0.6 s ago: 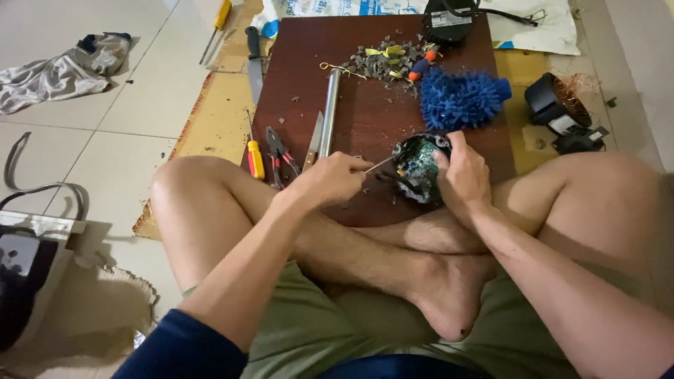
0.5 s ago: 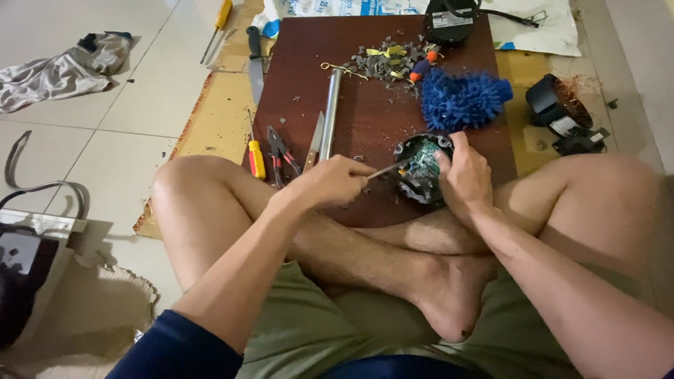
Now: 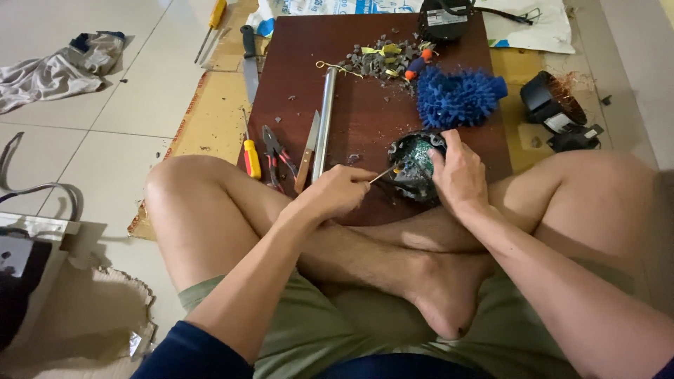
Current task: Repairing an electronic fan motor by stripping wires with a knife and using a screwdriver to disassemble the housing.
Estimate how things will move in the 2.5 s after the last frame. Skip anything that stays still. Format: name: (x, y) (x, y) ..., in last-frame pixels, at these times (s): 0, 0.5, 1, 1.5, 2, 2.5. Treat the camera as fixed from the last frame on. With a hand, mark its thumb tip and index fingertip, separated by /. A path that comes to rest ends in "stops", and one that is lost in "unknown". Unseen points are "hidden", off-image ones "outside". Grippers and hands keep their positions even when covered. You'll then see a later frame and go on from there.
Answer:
screwdriver with dark blue handle: (370, 182) (369, 184) (366, 184) (371, 193) (357, 175) (370, 176)
round black motor housing with green circuit board: (418, 166) (419, 166) (417, 164) (420, 164) (437, 153) (434, 154)
left hand: (369, 190)/(381, 182) (368, 190)/(377, 179) (363, 189)/(373, 192) (371, 197)/(383, 194) (352, 180)/(345, 180) (302, 159)/(273, 157)
right hand: (430, 153)/(442, 135) (432, 153)/(443, 137) (432, 152)/(442, 134) (434, 153)/(444, 136) (454, 144)/(471, 138) (451, 146)/(466, 141)

